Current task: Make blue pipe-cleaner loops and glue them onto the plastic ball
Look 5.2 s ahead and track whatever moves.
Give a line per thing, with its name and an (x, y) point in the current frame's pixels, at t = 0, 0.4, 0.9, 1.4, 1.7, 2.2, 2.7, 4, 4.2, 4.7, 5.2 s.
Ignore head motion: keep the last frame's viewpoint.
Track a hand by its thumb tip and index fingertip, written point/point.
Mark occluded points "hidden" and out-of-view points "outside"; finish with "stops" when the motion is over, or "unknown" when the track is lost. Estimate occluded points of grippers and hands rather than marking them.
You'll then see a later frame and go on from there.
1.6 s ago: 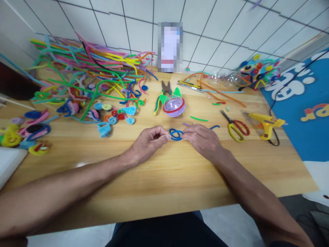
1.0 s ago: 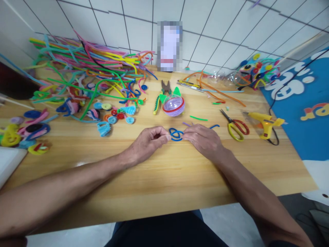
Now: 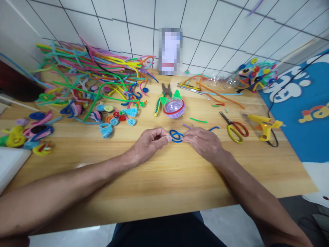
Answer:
blue pipe-cleaner loop: (176, 137) (175, 136) (175, 136) (175, 135) (177, 136) (177, 137) (177, 136) (169, 141) (169, 141) (165, 141) (166, 145)
blue pipe-cleaner loop: (178, 137) (179, 137) (180, 136) (181, 137) (182, 136) (184, 137) (180, 137) (175, 135) (175, 135) (177, 138) (176, 143)
left hand: (172, 139)/(168, 142) (172, 138)/(166, 142) (172, 137)/(167, 142) (173, 139)/(168, 143) (175, 142)/(173, 138) (173, 136)/(167, 144) (174, 138)/(165, 144) (162, 139)/(167, 135) (164, 145)/(168, 141) stops
right hand: (185, 140)/(179, 142) (185, 139)/(181, 137) (181, 141)/(176, 131) (181, 140)/(175, 132) (183, 139)/(176, 131) (184, 140)/(180, 132) (181, 141)/(178, 130) (184, 136)/(177, 133) (179, 142)/(175, 140) stops

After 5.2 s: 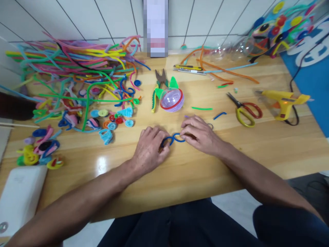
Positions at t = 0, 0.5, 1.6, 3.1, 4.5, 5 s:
blue pipe-cleaner loop: (168, 141) (169, 140) hidden (163, 120) (157, 112) (158, 118)
blue pipe-cleaner loop: (179, 138) (178, 136) (172, 143) (167, 145) (156, 127) (158, 132)
left hand: (167, 142)/(168, 139) (166, 138)/(168, 138) (171, 144)/(171, 145) (159, 125)/(155, 132) (150, 116)/(149, 124) (156, 123)/(153, 126)
right hand: (182, 136)/(178, 135) (179, 139)/(180, 141) (170, 138)/(179, 140) (168, 141)/(170, 141) (232, 93)/(237, 96) (305, 61)/(291, 59)

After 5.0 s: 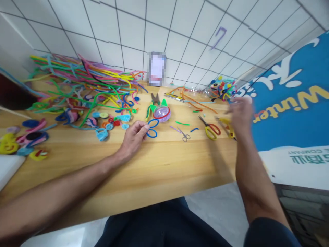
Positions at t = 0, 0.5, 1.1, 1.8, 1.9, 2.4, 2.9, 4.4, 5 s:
blue pipe-cleaner loop: (153, 123) (159, 130) (169, 132) (164, 139) stops
blue pipe-cleaner loop: (152, 133) (157, 138) (159, 145) (158, 147) stops
left hand: (152, 126)/(147, 130) (156, 130)/(152, 135) (158, 148)/(160, 142) (158, 144)/(158, 144) (159, 146)/(162, 140) (159, 143)/(161, 139) (165, 145)/(161, 150) (162, 145)/(164, 127) (162, 142)/(161, 142)
right hand: (228, 104)/(224, 102) (175, 127)/(172, 126) (173, 129)/(177, 136) (165, 142)/(164, 138) (165, 141)/(164, 139) (168, 137)/(162, 138) (163, 144)/(161, 142) (165, 139)/(161, 129) (160, 141)/(159, 136)

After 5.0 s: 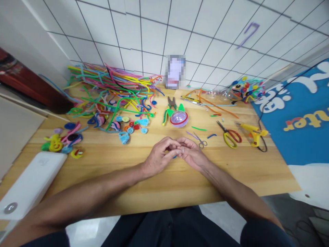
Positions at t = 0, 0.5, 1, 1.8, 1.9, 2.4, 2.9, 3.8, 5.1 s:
left hand: (180, 150)/(179, 149) (179, 146)/(182, 146) (181, 150)/(180, 145) (180, 156)/(181, 157) (180, 156)/(182, 157) (180, 151)/(179, 154) (178, 149)/(179, 152) (172, 139)/(171, 136) (174, 123)/(169, 112)
right hand: (179, 148)/(176, 142) (181, 146)/(179, 140) (180, 145)/(178, 141) (229, 226)/(229, 218) unknown

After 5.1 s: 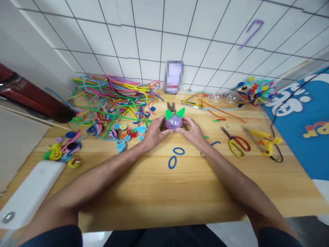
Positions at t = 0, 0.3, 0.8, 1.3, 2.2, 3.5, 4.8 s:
left hand: (172, 130)/(168, 119) (172, 127)/(170, 115) (172, 125)/(169, 112) stops

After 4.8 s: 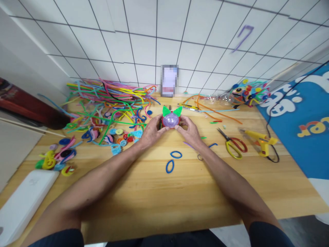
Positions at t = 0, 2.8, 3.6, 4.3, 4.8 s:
yellow hot glue gun: (262, 140) (207, 125) (190, 128) (191, 127) (186, 132)
right hand: (175, 126)/(176, 116) (202, 131)/(201, 130) (189, 136)/(189, 136) (191, 135)/(189, 133) (188, 139)/(187, 134)

